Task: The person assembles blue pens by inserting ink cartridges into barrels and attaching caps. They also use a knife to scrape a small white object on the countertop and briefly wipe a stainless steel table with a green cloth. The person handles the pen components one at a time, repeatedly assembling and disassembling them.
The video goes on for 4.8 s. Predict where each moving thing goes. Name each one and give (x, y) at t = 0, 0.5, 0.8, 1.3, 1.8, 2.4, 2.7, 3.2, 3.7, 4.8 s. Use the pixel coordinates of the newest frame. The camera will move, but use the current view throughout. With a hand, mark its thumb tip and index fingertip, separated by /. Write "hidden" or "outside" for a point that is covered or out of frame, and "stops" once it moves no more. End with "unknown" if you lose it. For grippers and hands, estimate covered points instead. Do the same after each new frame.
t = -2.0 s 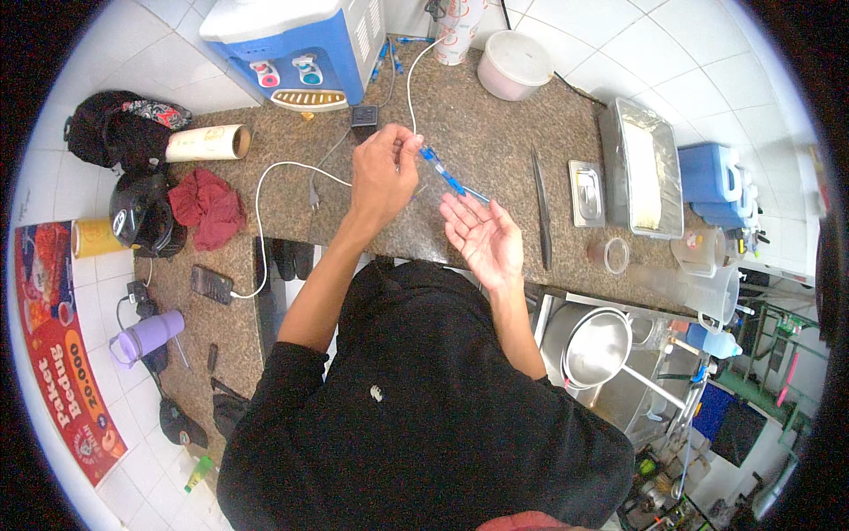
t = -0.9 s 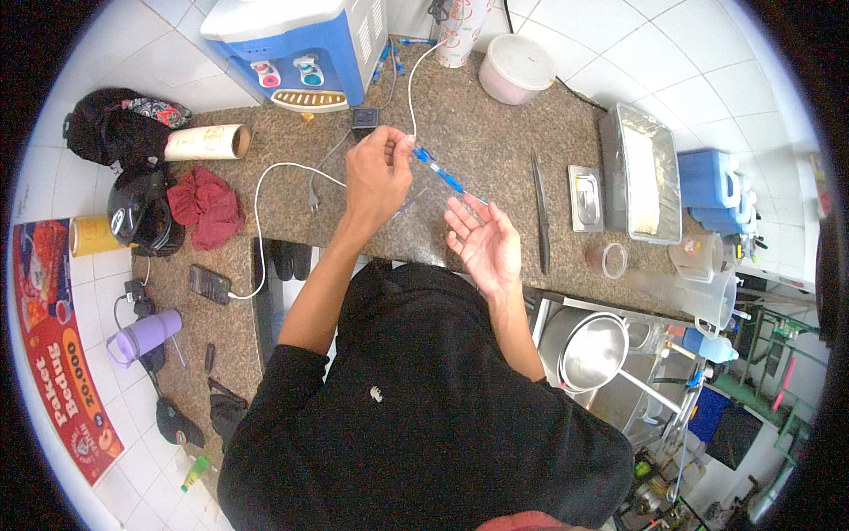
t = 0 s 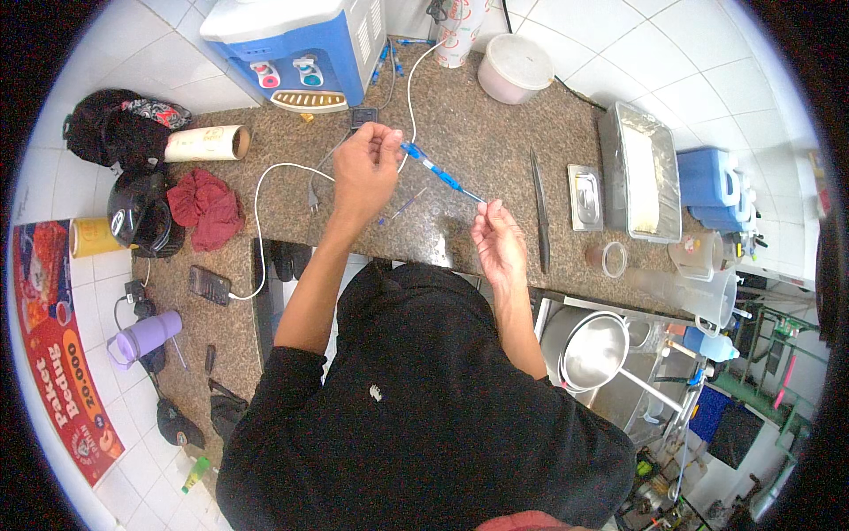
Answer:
blue retractable pen: (431, 166) (422, 166) (425, 169) (439, 186) (441, 189) (445, 201) (447, 211) (429, 196) hidden (436, 174)
left hand: (397, 133)/(394, 143) (384, 134)/(383, 143) (388, 136)/(386, 144) (422, 146)/(417, 157) (421, 154)/(422, 162) (430, 178)/(426, 166) (434, 177)/(427, 163) (427, 164)/(418, 161) (418, 149)/(413, 151) (431, 156)/(424, 156)
right hand: (497, 206)/(487, 202) (508, 203)/(495, 197) (516, 206)/(512, 223) (445, 215)/(449, 199) (448, 218)/(447, 206) (449, 220)/(445, 210) (448, 223)/(439, 216) (473, 202)/(465, 197) (496, 216)/(490, 217) (485, 212)/(488, 203)

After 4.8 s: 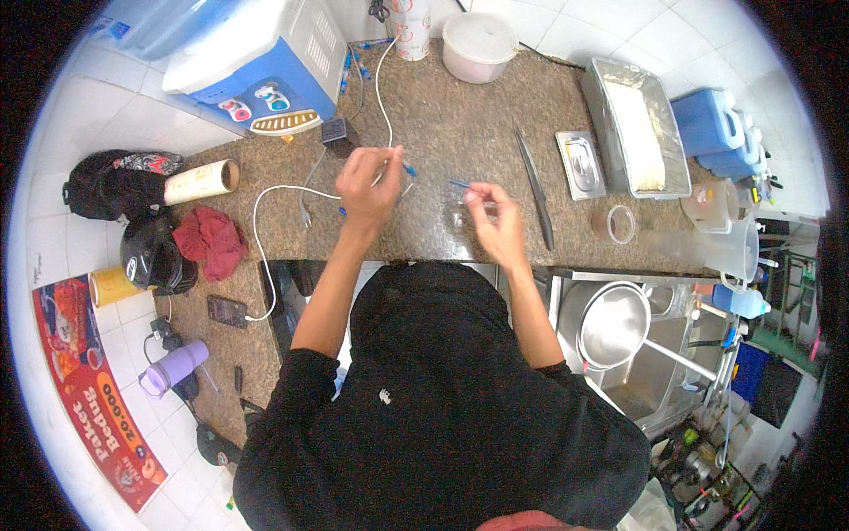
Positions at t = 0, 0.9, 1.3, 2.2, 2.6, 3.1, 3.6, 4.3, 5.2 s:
blue retractable pen: (407, 170) (469, 186) (490, 197) (442, 225) (430, 228) (445, 212) (468, 191) (469, 178) (473, 173)
left hand: (398, 154)/(391, 155) (394, 195)/(389, 184) (399, 205)/(400, 200) (431, 219)/(440, 220) (416, 223)/(419, 226) (375, 205)/(387, 205) (363, 221)/(373, 222) (375, 219)/(380, 220) (375, 220)/(379, 219)
right hand: (468, 198)/(472, 188) (494, 166)/(466, 206) (510, 176)/(491, 211) (456, 228)/(449, 219) (447, 233)/(442, 224) (444, 215)/(436, 213) (459, 199)/(459, 192) (482, 171)/(481, 157) (478, 168)/(501, 135)

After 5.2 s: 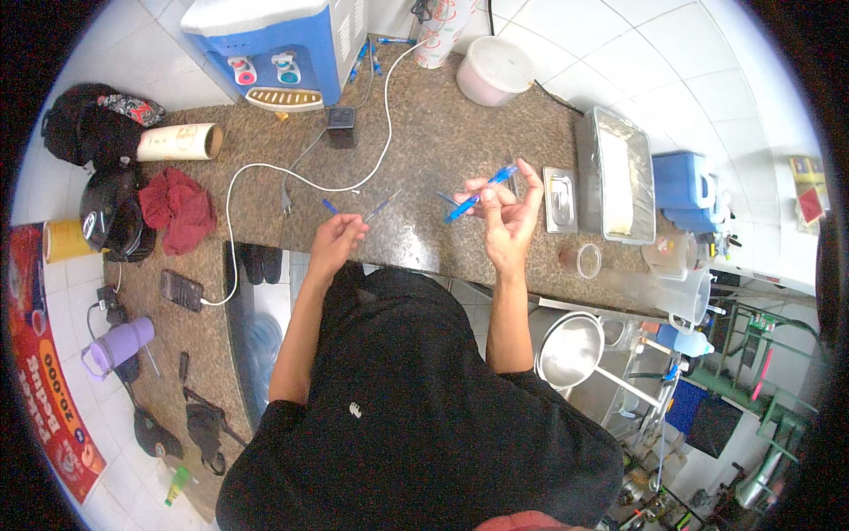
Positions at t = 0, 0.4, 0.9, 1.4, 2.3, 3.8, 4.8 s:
blue retractable pen: (480, 194) (461, 209) (446, 227) (442, 224) hidden hidden hidden
left hand: (360, 219)/(362, 219) (401, 199)/(412, 192) (440, 213)/(456, 216) (437, 237)/(449, 225) (267, 330)/(288, 334) (361, 269)/(361, 271) (357, 267)/(357, 262)
right hand: (488, 190)/(514, 164) (460, 214)/(452, 196) (447, 229)/(434, 215) (446, 237)/(427, 219) (384, 250)/(382, 245) (423, 287)/(418, 242) (384, 255)/(400, 258)

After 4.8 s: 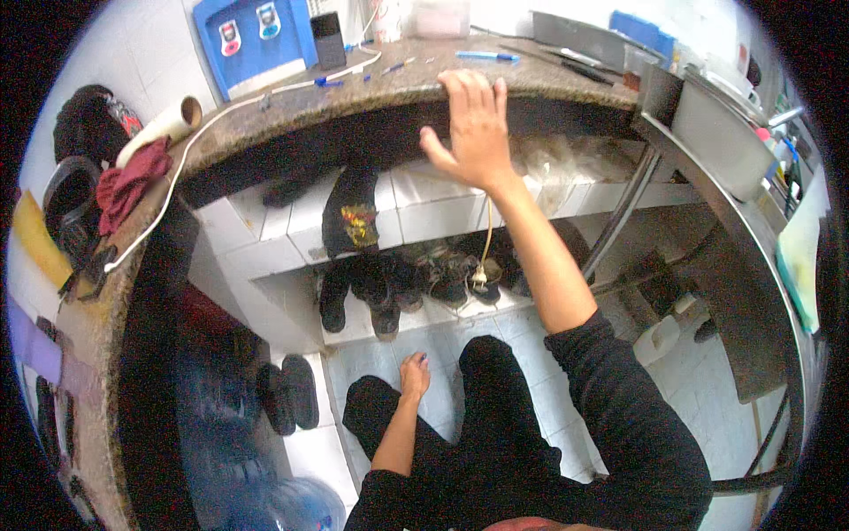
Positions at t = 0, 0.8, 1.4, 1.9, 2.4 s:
black cloth with yellow and red print: (352, 212) (352, 212) (352, 212) (346, 219) (374, 214)
left hand: (426, 361)/(424, 356) (424, 368)/(412, 367) (428, 369)/(417, 368) (442, 370)/(432, 369) (440, 374)/(429, 372)
right hand: (430, 130)/(447, 76) (417, 196)/(427, 155) (446, 180)/(467, 172) (318, 199)/(326, 153) (381, 176)/(376, 175)

